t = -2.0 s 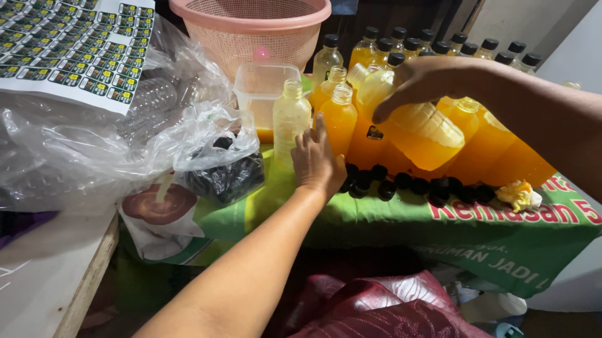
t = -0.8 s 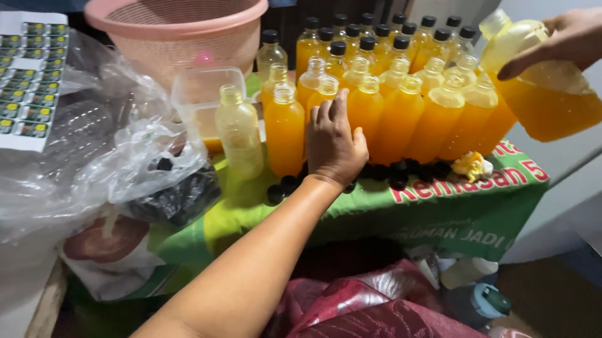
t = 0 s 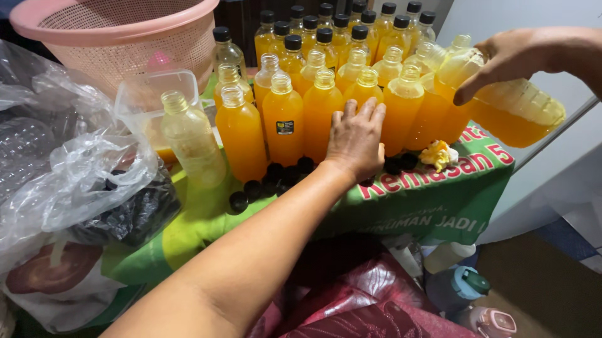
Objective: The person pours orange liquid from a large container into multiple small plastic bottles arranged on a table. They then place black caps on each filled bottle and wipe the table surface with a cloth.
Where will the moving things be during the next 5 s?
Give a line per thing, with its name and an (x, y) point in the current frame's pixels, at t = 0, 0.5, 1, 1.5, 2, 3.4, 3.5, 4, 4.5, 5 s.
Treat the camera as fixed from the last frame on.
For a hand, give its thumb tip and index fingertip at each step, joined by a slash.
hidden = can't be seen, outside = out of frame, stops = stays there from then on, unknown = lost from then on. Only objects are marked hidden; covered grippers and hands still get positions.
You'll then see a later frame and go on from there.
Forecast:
large clear plastic juice bottle: (500, 96) (497, 87) (499, 86) (499, 86) (499, 86) (489, 85) (501, 85) (519, 91) (523, 83) (523, 82)
left hand: (379, 146)/(381, 104) (375, 145)/(377, 107) (375, 145)/(376, 107) (375, 143)/(376, 106) (374, 143)/(377, 106) (366, 145)/(368, 113) stops
right hand: (465, 103)/(474, 82) (458, 98)/(472, 75) (459, 97)/(471, 75) (459, 98)/(471, 73) (457, 98)/(468, 76) (456, 89)/(466, 67) (464, 91)/(477, 66) (477, 99)/(485, 77) (478, 96)/(483, 74) (480, 96)/(486, 71)

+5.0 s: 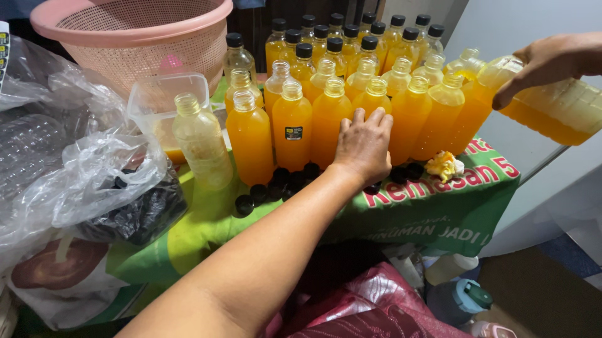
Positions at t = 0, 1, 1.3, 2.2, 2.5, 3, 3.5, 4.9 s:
large clear plastic juice bottle: (545, 98) (544, 95) (544, 94) (533, 102) (562, 87) (558, 80) (547, 52) (545, 29)
left hand: (383, 152)/(386, 123) (383, 148)/(386, 117) (383, 147)/(385, 118) (384, 148)/(387, 120) (385, 146)/(388, 117) (385, 145)/(388, 117) (403, 116)/(404, 104) (444, 65)/(449, 32)
right hand: (499, 109)/(506, 86) (498, 107)/(507, 80) (497, 107)/(505, 81) (491, 107)/(502, 86) (512, 91)/(526, 74) (508, 85)/(521, 65) (503, 74)/(517, 51) (511, 52)/(519, 25)

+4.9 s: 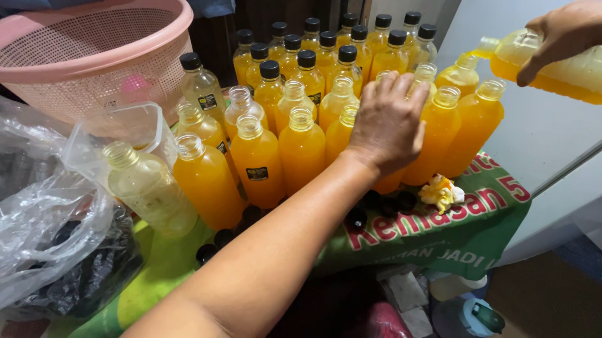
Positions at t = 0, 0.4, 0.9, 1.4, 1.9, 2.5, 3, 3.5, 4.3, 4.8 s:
large clear plastic juice bottle: (557, 66) (561, 66) (558, 67) (550, 72) (538, 63) (518, 58) (510, 58) (508, 61) stops
left hand: (420, 124)/(424, 84) (396, 102)/(372, 76) (394, 126)/(368, 80) (388, 130)/(365, 84) (385, 129)/(365, 83) (383, 128)/(363, 82) (378, 129)/(358, 81) (377, 131)/(356, 85) (374, 135)/(354, 88) (374, 135)/(354, 88)
right hand: (512, 95)/(521, 56) (520, 94)/(530, 55) (519, 93)/(527, 55) (502, 96)/(516, 62) (496, 93)/(492, 52) (486, 90)/(466, 46) (482, 93)/(460, 44) (482, 96)/(458, 48) stops

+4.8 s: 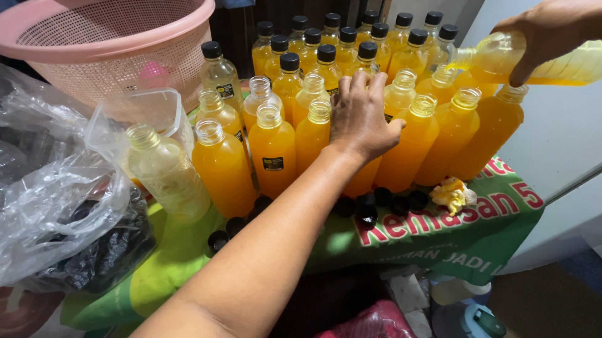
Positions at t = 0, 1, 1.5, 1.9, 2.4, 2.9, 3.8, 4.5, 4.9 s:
large clear plastic juice bottle: (538, 59) (552, 36) (524, 73) (510, 78) (511, 80) (506, 80) stops
left hand: (400, 124)/(383, 76) (396, 123)/(377, 74) (386, 136)/(367, 82) (367, 141)/(345, 81) (356, 144)/(337, 84) (349, 147)/(331, 89) (345, 149)/(326, 96) stops
right hand: (508, 93)/(485, 45) (498, 87)/(489, 47) (480, 97)/(475, 60) (467, 99)/(462, 58) (463, 103)/(462, 70) (456, 106)/(457, 71) (455, 108)/(454, 75) stops

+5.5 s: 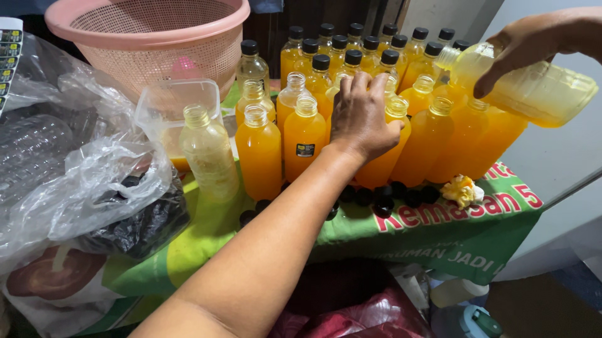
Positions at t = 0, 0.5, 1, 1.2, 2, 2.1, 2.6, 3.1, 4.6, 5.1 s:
large clear plastic juice bottle: (522, 84) (506, 80) (480, 76) (476, 73) (477, 72) (477, 73) (478, 74) (473, 78) (471, 70) (475, 71)
left hand: (398, 122)/(386, 75) (390, 123)/(376, 77) (378, 122)/(365, 75) (374, 122)/(360, 75) (374, 121)/(360, 76) (374, 124)/(359, 78) (372, 125)/(358, 81) (368, 127)/(355, 85) (341, 84)/(331, 51) (340, 67)/(337, 46)
right hand: (483, 99)/(489, 73) (468, 96)/(465, 67) (444, 94)/(446, 68) (437, 93)/(441, 65) (439, 94)/(449, 68) (438, 96)/(448, 69) (440, 97)/(451, 75) (435, 100)/(444, 77) (436, 92)/(435, 71) (441, 81)/(451, 60)

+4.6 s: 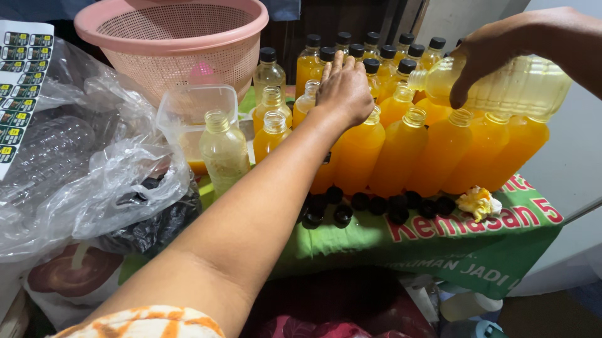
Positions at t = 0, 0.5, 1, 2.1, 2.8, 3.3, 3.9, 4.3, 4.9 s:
large clear plastic juice bottle: (497, 84) (498, 86) (567, 44) (502, 10) outside (438, 8) (422, 10) outside outside
left hand: (365, 95)/(356, 63) (364, 79)/(361, 58) (355, 9)/outside outside outside (314, 10)/(310, 9) (306, 17)/(302, 8) (298, 23)/(297, 11) (295, 24)/(297, 11)
right hand: (460, 106)/(458, 85) (463, 94)/(473, 73) (528, 49)/(518, 38) outside outside outside outside/(403, 3) outside/(388, 1) outside/(395, 6)

